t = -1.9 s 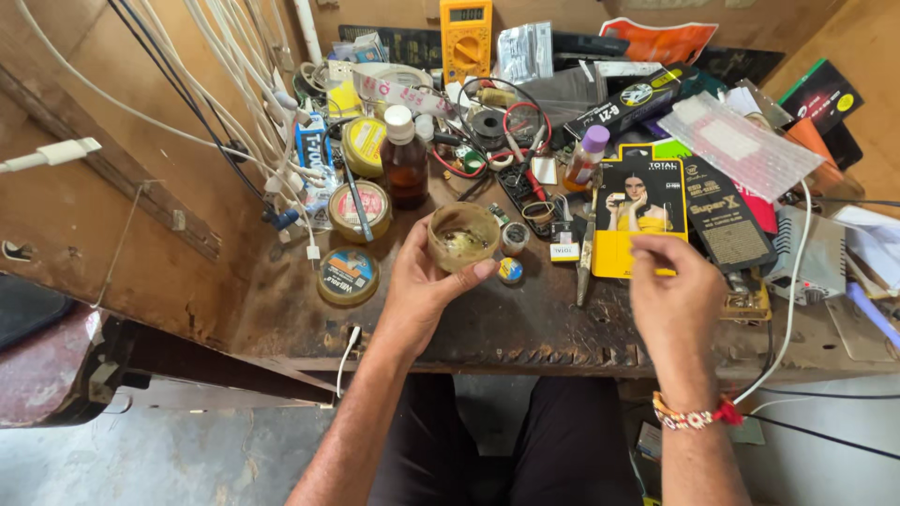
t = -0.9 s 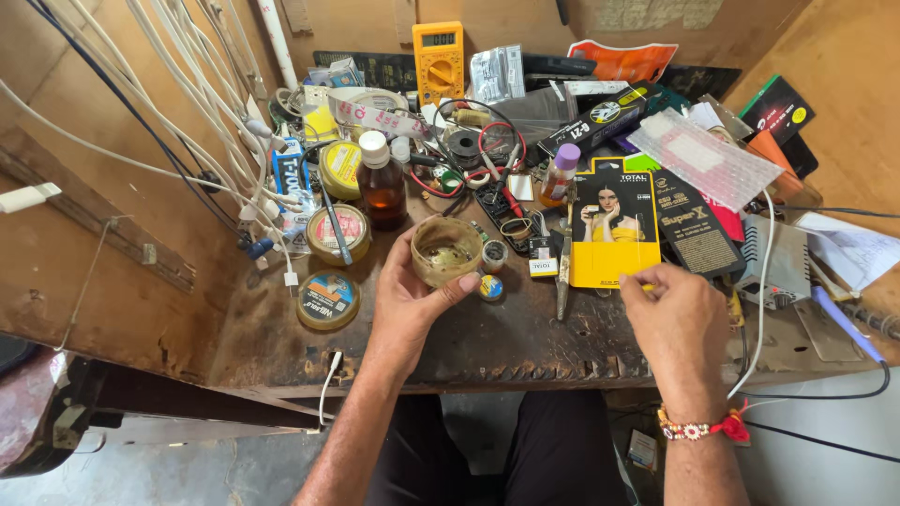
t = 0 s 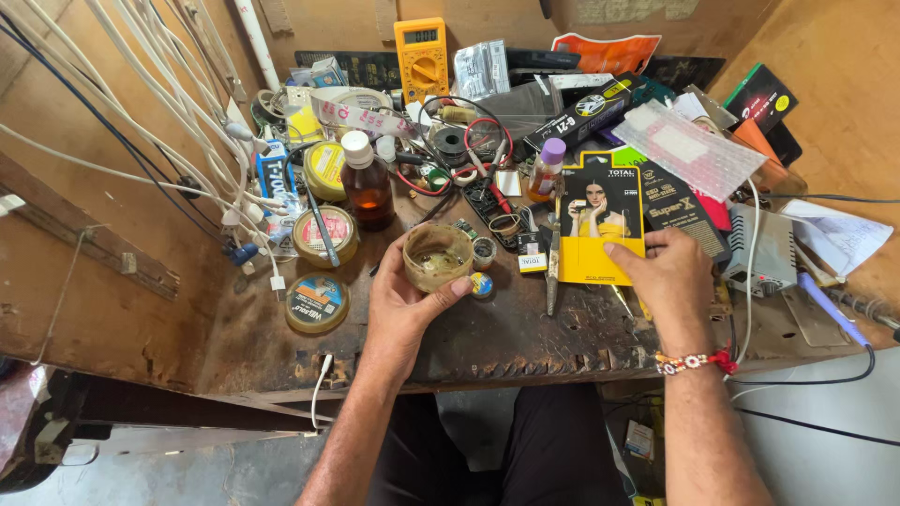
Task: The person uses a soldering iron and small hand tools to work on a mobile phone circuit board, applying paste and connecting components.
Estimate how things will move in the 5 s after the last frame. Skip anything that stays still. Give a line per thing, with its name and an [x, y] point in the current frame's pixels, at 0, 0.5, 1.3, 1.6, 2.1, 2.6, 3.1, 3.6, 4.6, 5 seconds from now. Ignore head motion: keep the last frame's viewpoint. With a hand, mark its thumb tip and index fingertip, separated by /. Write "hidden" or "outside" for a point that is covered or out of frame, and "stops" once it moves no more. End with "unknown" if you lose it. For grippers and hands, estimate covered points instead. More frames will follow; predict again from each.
open translucent jar of flux paste: [437, 256] [426, 266] [434, 276] [432, 279] [427, 278] [423, 276] stops
yellow and black TOTAL package card: [600, 221] [681, 171] [666, 166] [639, 172] stops
small black and yellow screwdriver: hidden hidden hidden hidden [634, 144] [629, 217] [507, 276] [479, 286] [460, 296] [500, 277]
left hand: [465, 285]/[433, 230] [460, 290]/[416, 236] [464, 301]/[414, 238] [460, 302]/[416, 240] [457, 303]/[413, 240] [452, 301]/[406, 239] [454, 300]/[402, 243] [452, 301]/[408, 240] [446, 302]/[416, 243] [446, 301]/[404, 240]
right hand: [614, 250]/[646, 247] [706, 205]/[711, 215] [648, 204]/[651, 200] [566, 202]/[580, 193] [621, 153]/[635, 156] [642, 214]/[628, 183] [506, 278]/[504, 263] [470, 283]/[470, 270] [437, 298]/[436, 282] [510, 281]/[500, 271]

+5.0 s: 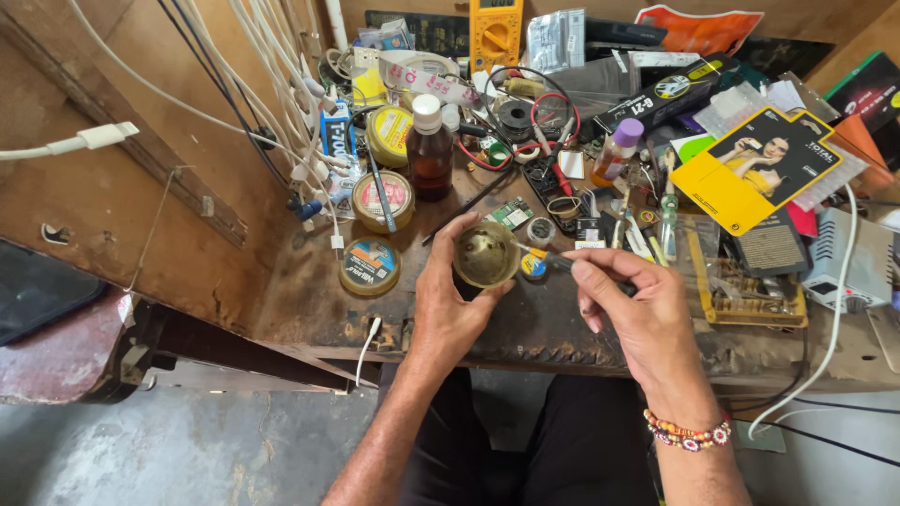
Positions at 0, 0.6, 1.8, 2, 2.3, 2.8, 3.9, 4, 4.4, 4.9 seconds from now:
open translucent jar of flux paste: [485, 256] [534, 174] [585, 128] stops
small black and yellow screwdriver: [570, 264] [631, 255] [614, 268] [604, 269] [586, 264] [577, 269] [551, 260] [549, 256] [545, 249] [528, 269]
green phone circuit board: [509, 215] [509, 215] [509, 215] [509, 215] [517, 216] [504, 234] [497, 214] [500, 213] stops
tiny tin with blue and yellow lid: [533, 266] [533, 266] [568, 257] stops
tiny open clear jar: [540, 232] hidden [562, 232] stops
left hand: [509, 283]/[474, 216] [551, 202]/[514, 136] [566, 265]/[549, 218] [541, 249]/[536, 215] [516, 237]/[506, 205] [506, 246]/[484, 213] [489, 218]/[463, 195] [500, 235]/[469, 194] [485, 246]/[482, 189] [456, 244]/[454, 206]
right hand: [581, 269]/[569, 258] [665, 270]/[650, 263] [620, 291]/[614, 269] [610, 290]/[604, 272] [593, 284]/[584, 272] [585, 283]/[577, 272] [562, 276]/[555, 268] [557, 274]/[552, 267] [551, 262]/[552, 252] [527, 271]/[533, 260]

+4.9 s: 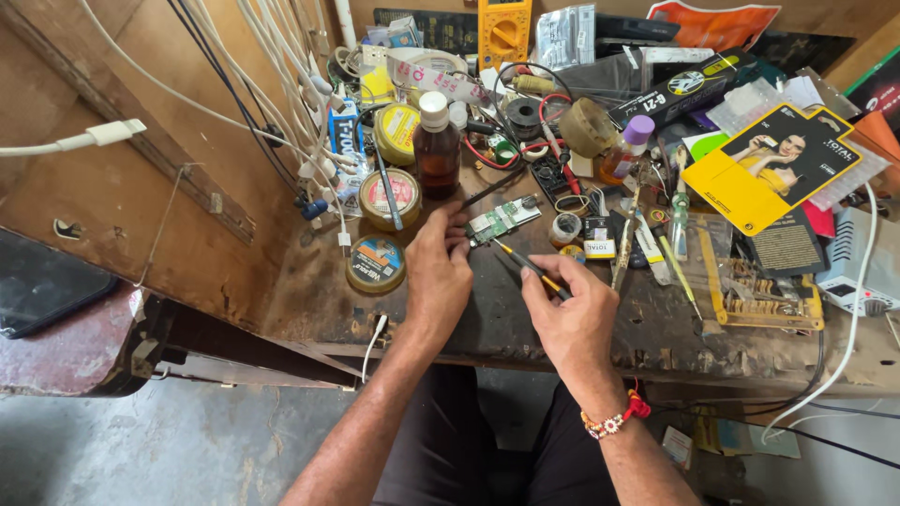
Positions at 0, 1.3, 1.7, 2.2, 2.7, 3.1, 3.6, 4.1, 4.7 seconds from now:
small black and yellow screwdriver: [532, 267] [527, 269] [523, 268] [515, 271] [519, 272] [502, 263] [518, 274] [522, 271] [508, 266]
left hand: [460, 242]/[459, 204] [470, 226]/[465, 224] [473, 230]/[466, 228] stops
right hand: [531, 268]/[537, 258] [526, 271]/[530, 259] [521, 268]/[525, 255] [514, 280]/[515, 262] [515, 278]/[517, 259] [516, 289]/[509, 270] [514, 281]/[514, 262] [520, 271]/[524, 260] [516, 265]/[518, 272]

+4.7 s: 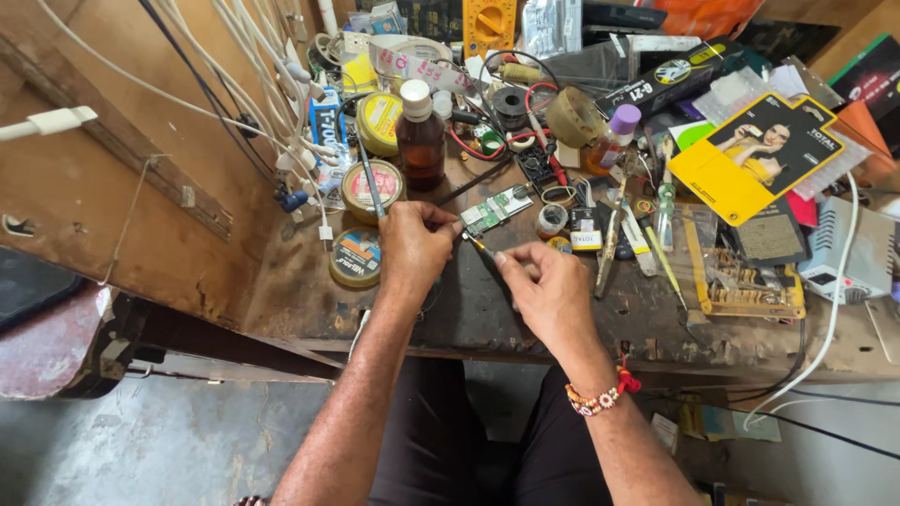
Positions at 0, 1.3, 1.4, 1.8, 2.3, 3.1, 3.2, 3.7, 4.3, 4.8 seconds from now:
small black and yellow screwdriver: [492, 259] [496, 266] [497, 265] [499, 267] [502, 269] [499, 267] [499, 269] [613, 232] [611, 220] [609, 210]
left hand: [457, 222]/[450, 224] [456, 223]/[448, 222] [457, 222]/[449, 220] [456, 224]/[448, 221] [457, 225]/[450, 221] [458, 225]/[450, 222] [458, 225]/[450, 223] [466, 218]/[457, 213] [704, 248]/[720, 184] outside
right hand: [500, 258]/[503, 265] [494, 272]/[495, 251] [494, 271]/[498, 251] [498, 272]/[501, 258] [499, 279]/[500, 256] [495, 275]/[496, 253] [495, 275]/[496, 254] [609, 238]/[618, 224] [761, 256]/[796, 238] outside

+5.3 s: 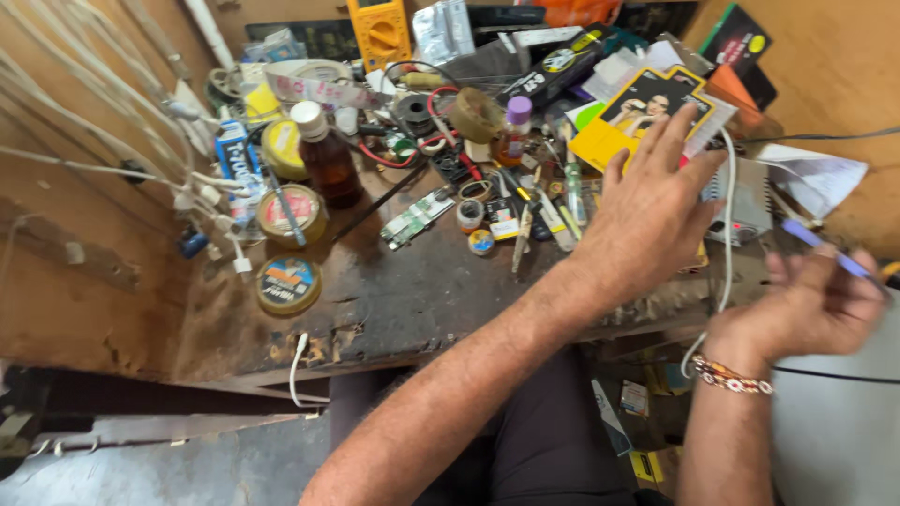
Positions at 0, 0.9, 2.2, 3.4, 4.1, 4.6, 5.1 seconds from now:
purple-handled soldering iron: [827, 249] [466, 272] [461, 277] [450, 277] stops
left hand: [715, 210]/[720, 153] [359, 237]/[357, 226] [374, 216]/[370, 209] stops
right hand: [838, 245]/[859, 254] [455, 259]/[460, 260] [430, 264]/[431, 248] [423, 264]/[423, 249] stops

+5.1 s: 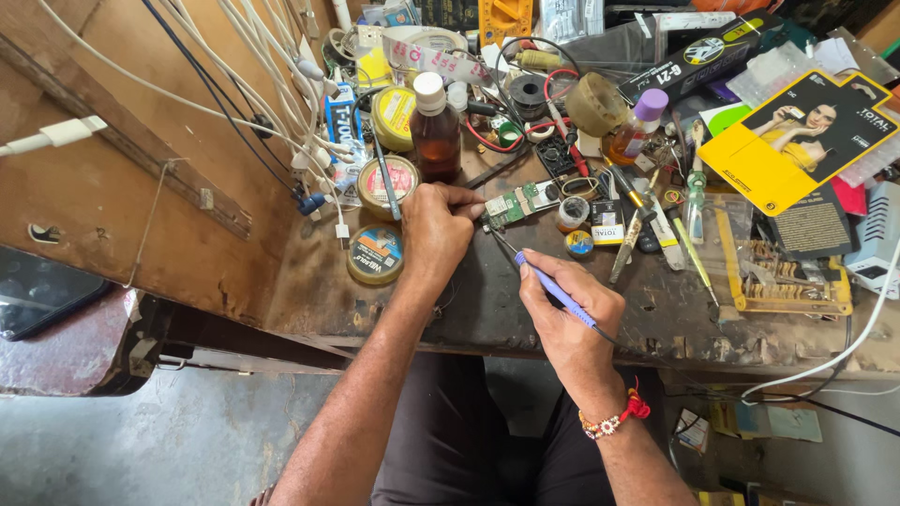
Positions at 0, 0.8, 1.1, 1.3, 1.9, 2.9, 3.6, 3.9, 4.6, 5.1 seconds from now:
purple-handled soldering iron: [554, 288] [553, 289] [553, 289] [552, 289] [552, 289] [560, 268] stops
right hand: [526, 269]/[529, 252] [526, 269]/[529, 252] [526, 271]/[529, 252] [525, 269]/[528, 252] [524, 269]/[527, 252] [528, 252]/[530, 237] stops

